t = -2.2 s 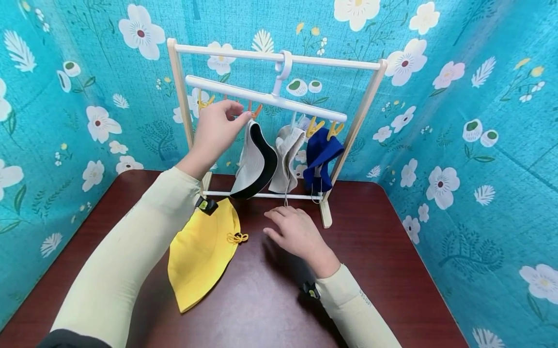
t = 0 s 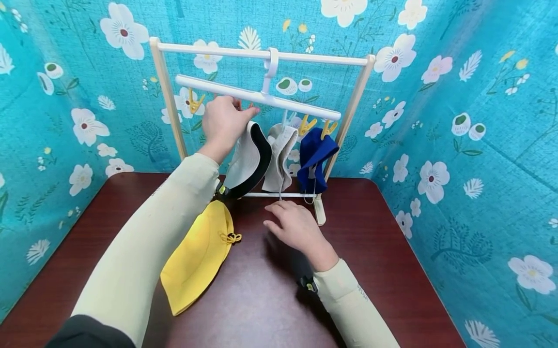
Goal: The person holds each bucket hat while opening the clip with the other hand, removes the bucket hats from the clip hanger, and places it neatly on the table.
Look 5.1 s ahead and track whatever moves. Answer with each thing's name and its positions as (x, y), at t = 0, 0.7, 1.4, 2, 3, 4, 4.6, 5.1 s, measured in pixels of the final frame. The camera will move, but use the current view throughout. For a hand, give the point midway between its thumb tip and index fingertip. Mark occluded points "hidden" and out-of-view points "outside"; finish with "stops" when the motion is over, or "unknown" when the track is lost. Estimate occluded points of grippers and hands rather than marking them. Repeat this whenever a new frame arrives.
right hand: (270, 214) (266, 201) (255, 185) (251, 177) (255, 175) (258, 175) (260, 177) (264, 178)

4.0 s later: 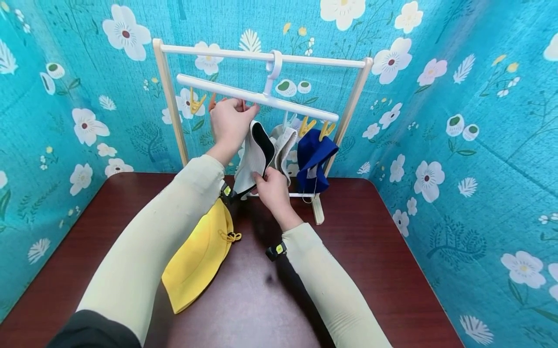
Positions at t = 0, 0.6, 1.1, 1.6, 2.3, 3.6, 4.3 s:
light grey bucket hat with black lining: (255, 159) (255, 158) (256, 158) (258, 160) (260, 163) (263, 163) (266, 167)
right hand: (258, 175) (260, 176) (264, 178) (267, 179) (269, 181) (275, 181) (279, 185)

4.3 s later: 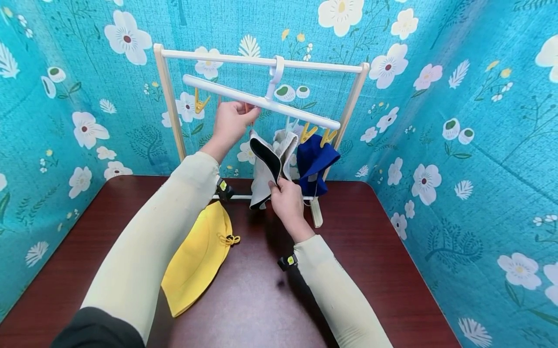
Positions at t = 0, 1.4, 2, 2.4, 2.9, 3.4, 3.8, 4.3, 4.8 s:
light grey bucket hat with black lining: (265, 170) (269, 178) (267, 180) (264, 180) (259, 182) (252, 186) (247, 197) (242, 203) (237, 212)
left hand: (263, 109) (261, 110) (250, 118) (244, 127) (237, 149) (214, 167) (206, 187) (200, 192) (202, 199)
right hand: (278, 188) (285, 195) (287, 196) (283, 191) (282, 190) (280, 190) (280, 193) (276, 196) (272, 200)

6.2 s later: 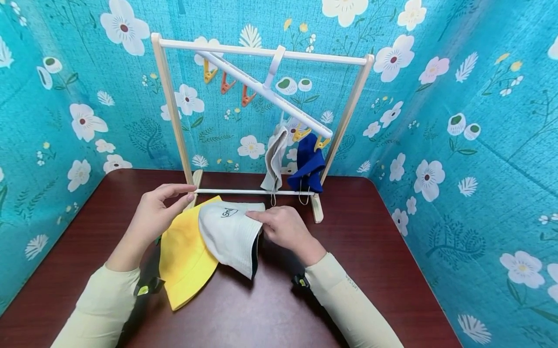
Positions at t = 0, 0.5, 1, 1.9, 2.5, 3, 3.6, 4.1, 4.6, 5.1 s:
light grey bucket hat with black lining: (233, 236) (234, 237) (237, 239) (241, 242) stops
left hand: (198, 192) (198, 192) (197, 192) (198, 193) (200, 196) (202, 197) (208, 198) (228, 193) (244, 181) (252, 155)
right hand: (261, 216) (264, 220) (268, 225) (270, 236) (277, 238) (279, 233) (284, 220) (286, 215) stops

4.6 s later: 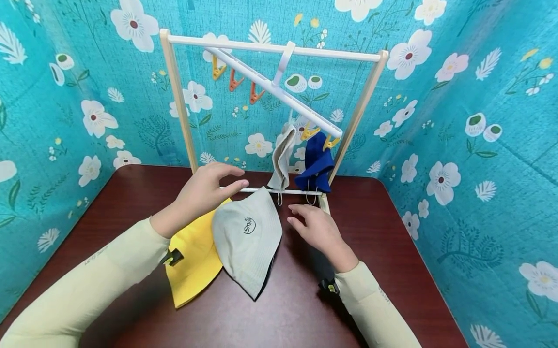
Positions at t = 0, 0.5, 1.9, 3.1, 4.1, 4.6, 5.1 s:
beige bucket hat: (282, 159) (282, 159) (282, 159) (282, 159) (282, 159) (282, 159) (299, 162)
left hand: (250, 180) (260, 154) (288, 117) (305, 120) (310, 121) stops
right hand: (293, 214) (293, 213) (295, 211) (296, 211) (297, 197) (297, 179) (293, 180)

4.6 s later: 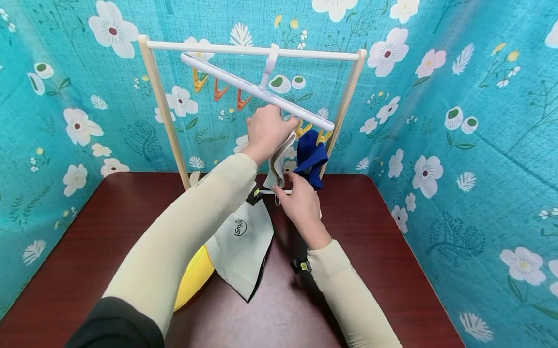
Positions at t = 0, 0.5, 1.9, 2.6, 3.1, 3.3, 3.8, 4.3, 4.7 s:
right hand: (285, 178) (281, 180) (292, 182) (298, 180) (297, 180) (295, 179) (296, 180) (299, 180) (302, 181)

